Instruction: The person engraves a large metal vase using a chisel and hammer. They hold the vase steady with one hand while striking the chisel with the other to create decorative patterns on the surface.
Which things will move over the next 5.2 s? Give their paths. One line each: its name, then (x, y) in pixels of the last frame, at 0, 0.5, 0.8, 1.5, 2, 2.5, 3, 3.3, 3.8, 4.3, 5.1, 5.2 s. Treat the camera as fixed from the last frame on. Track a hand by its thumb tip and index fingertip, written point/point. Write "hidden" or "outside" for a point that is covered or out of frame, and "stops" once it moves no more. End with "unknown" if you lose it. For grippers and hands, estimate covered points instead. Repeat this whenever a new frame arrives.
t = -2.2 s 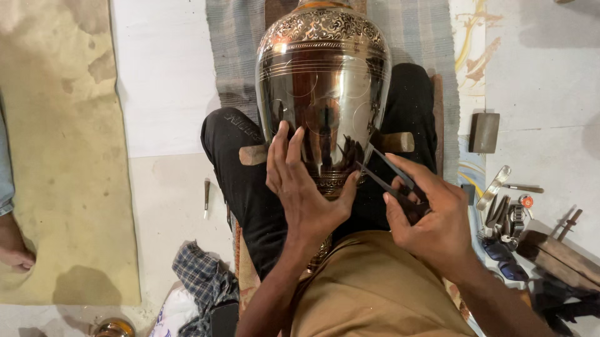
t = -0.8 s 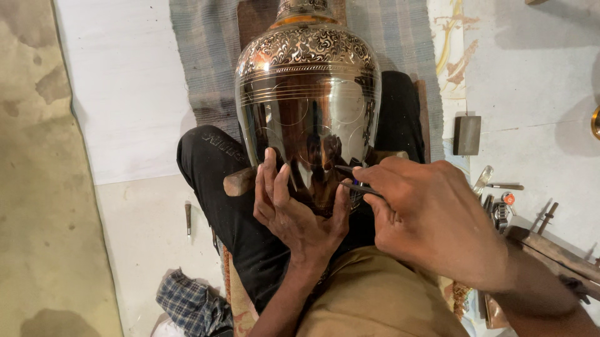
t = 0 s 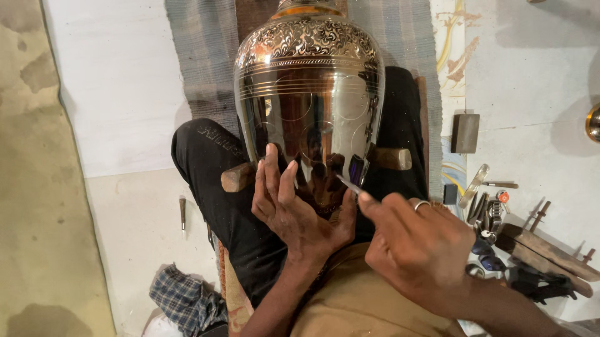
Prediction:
large engraved metal vase: (309, 110) (306, 108) (305, 108) (301, 132) (311, 119) (298, 125) (306, 120) (297, 126) (288, 121) (307, 132) (307, 122) (321, 124)
steel divider compass: (358, 191) (371, 200) (367, 196) (357, 184) (368, 167) (362, 201) (329, 193) (323, 200) (336, 164) (365, 204) (396, 205) (394, 202)
left hand: (349, 185)/(293, 162) (349, 186)/(294, 161) (348, 188)/(294, 162) (214, 64)/(219, 39) (241, 66)/(266, 55) (237, 64)/(264, 59) (244, 68)/(265, 51) (238, 72)/(262, 55) (226, 72)/(256, 68) (230, 26)/(254, 38) (218, 58)/(233, 61) (222, 74)/(223, 67)
right hand: (391, 214)/(365, 189) (387, 197)/(379, 206) (378, 209)/(366, 202) (362, 202)/(375, 178) (380, 189)/(369, 157) (344, 196)/(361, 205) (350, 224)/(338, 200) (345, 244)/(330, 207) (379, 181)/(364, 169) (371, 192)/(368, 204) (382, 216)/(384, 201) (385, 216)/(395, 179)

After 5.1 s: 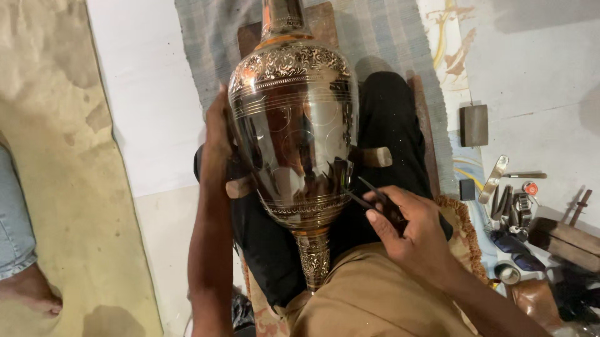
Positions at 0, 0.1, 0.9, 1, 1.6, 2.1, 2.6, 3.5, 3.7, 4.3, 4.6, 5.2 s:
large engraved metal vase: (295, 136) (293, 136) (280, 127) (281, 127) (272, 129) (268, 126) (264, 130) (275, 129) (270, 131) (273, 132) (300, 157) (308, 139)
steel divider compass: (382, 204) (377, 201) (363, 195) (358, 195) (347, 166) (343, 178) (333, 165) (331, 181) (334, 180) (352, 161) (408, 73) (388, 76)
left hand: (221, 93)/(235, 93) (218, 105)/(220, 100) (329, 176)/(270, 152) (329, 176)/(269, 152) (325, 176)/(271, 151) (331, 179)/(270, 149) (325, 178)/(266, 151) (340, 187)/(283, 158) (332, 183)/(268, 168) (329, 176)/(272, 161) (282, 181)/(246, 144) (234, 89)/(254, 88)
right hand: (369, 215)/(372, 201) (371, 216)/(374, 178) (356, 206)/(353, 173) (350, 203)/(345, 172) (363, 170)/(372, 154) (357, 158)/(370, 176) (351, 175)/(364, 152) (340, 194)/(342, 176) (367, 228)/(358, 209) (353, 176)/(343, 169) (396, 71)/(384, 73) (389, 76)/(377, 87)

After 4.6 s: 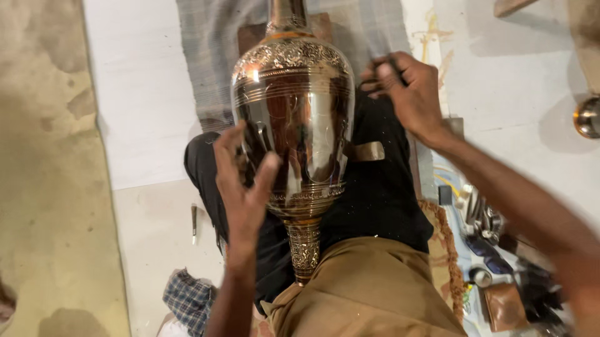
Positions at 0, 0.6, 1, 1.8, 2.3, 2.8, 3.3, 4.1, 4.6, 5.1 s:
large engraved metal vase: (294, 126) (289, 131) (299, 124) (290, 108) (291, 106) (287, 106) (280, 112) (267, 119) (274, 116) (275, 113)
steel divider compass: (389, 70) (371, 78) (430, 99) (368, 173) (359, 166) (333, 154) (328, 158) (360, 175) (322, 167) (356, 160)
left hand: (274, 161)/(240, 129) (226, 86)/(245, 87) (226, 92)/(235, 90) (333, 161)/(264, 142) (332, 158)/(268, 141) (329, 157)/(269, 140) (324, 158)/(269, 138) (330, 169)/(266, 147) (339, 175)/(272, 149) (339, 174)/(271, 151)
right hand: (378, 68)/(368, 71) (372, 78)/(362, 88) (427, 92)/(410, 110) (359, 182)/(359, 151) (352, 179)/(345, 147) (371, 169)/(349, 152) (359, 165)/(358, 144) (353, 177)/(368, 175) (335, 189)/(329, 170) (374, 158)/(381, 146)

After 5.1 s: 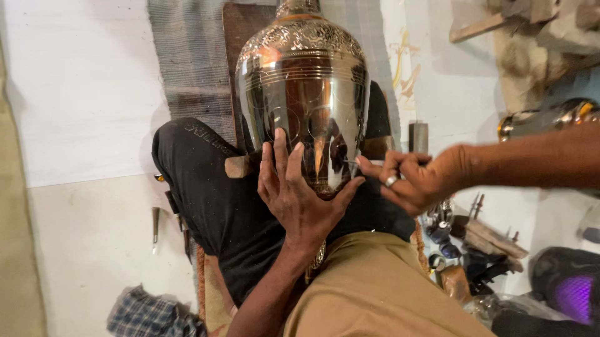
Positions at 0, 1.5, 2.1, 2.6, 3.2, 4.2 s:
large engraved metal vase: (303, 108) (284, 130) (324, 117) (328, 98) stops
steel divider compass: (366, 164) (374, 214) (392, 172) (392, 170) (395, 163) (378, 150)
left hand: (359, 177)/(299, 148) (215, 54)/(216, 45) (288, 99)/(246, 64) (352, 159)/(307, 127) (354, 156)/(306, 127) (356, 155)/(308, 128)
right hand: (383, 163)/(393, 153) (358, 206)/(375, 223) (380, 183)/(384, 153) (380, 180)/(387, 153) (383, 174)/(385, 145) (392, 163)/(373, 140)

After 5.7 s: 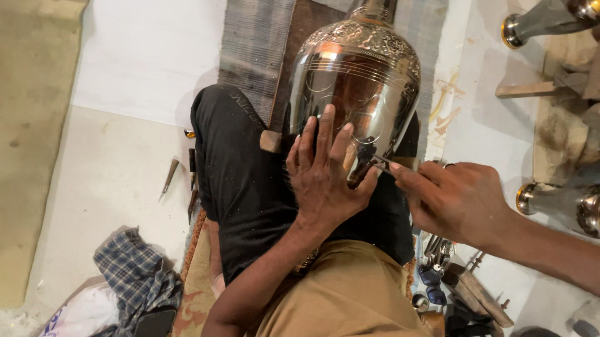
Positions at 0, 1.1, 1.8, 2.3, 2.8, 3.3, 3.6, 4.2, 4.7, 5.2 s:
large engraved metal vase: (352, 105) (363, 102) (348, 98) (349, 96) (352, 98) (366, 124) (331, 127) (327, 120) (386, 107) (382, 106)
steel divider compass: (384, 166) (375, 168) (391, 180) (368, 164) (381, 174) (435, 127) (405, 130) (470, 162) (418, 191) (421, 189)
left hand: (374, 166)/(347, 126) (377, 169)/(352, 128) (381, 173)/(348, 130) (372, 177)/(349, 133) (369, 180)/(345, 134) (346, 129)/(313, 91) (310, 22)/(306, 34) (290, 42)/(289, 68) (389, 167)/(361, 116) (389, 168)/(354, 122)
right hand: (415, 191)/(395, 168) (396, 185)/(413, 178) (388, 181)/(392, 188) (386, 196)/(374, 169) (396, 187)/(399, 180) (436, 123)/(422, 127) (406, 123)/(401, 126) (475, 155)/(455, 162) (404, 199)/(420, 174) (407, 195)/(417, 168)

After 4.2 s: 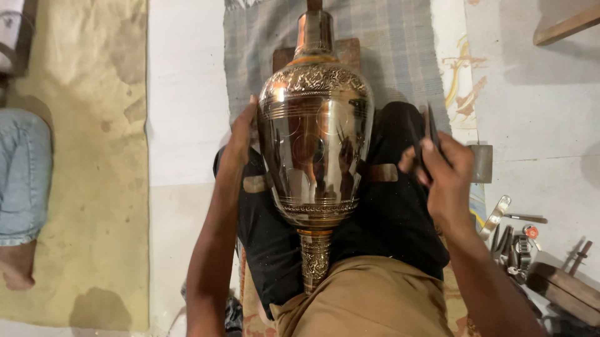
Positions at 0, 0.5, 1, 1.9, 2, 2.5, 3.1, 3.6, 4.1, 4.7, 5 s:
large engraved metal vase: (315, 145) (304, 130) (302, 130) (300, 127) (300, 128) (291, 131) (282, 133) (288, 130) (283, 125) (286, 128) (312, 143)
steel divider compass: (425, 145) (364, 192) (362, 190) (365, 182) (359, 182) (340, 176) (354, 171) (349, 173) (320, 181) (357, 125) (385, 134)
left hand: (253, 101)/(270, 116) (335, 177)/(279, 147) (334, 178)/(277, 153) (331, 176)/(284, 152) (331, 176)/(284, 152) (332, 180)/(280, 150) (332, 180)/(284, 155) (339, 187)/(291, 157) (330, 178)/(285, 156) (333, 188)/(273, 154) (261, 96)/(244, 80)
right hand: (425, 137)/(411, 150) (355, 204)/(360, 176) (351, 200)/(353, 172) (358, 197)/(364, 172) (355, 200)/(356, 173) (368, 197)/(360, 167) (359, 185)/(360, 162) (345, 186)/(357, 172) (334, 204)/(326, 189) (363, 125)/(351, 125) (390, 123)/(384, 125)

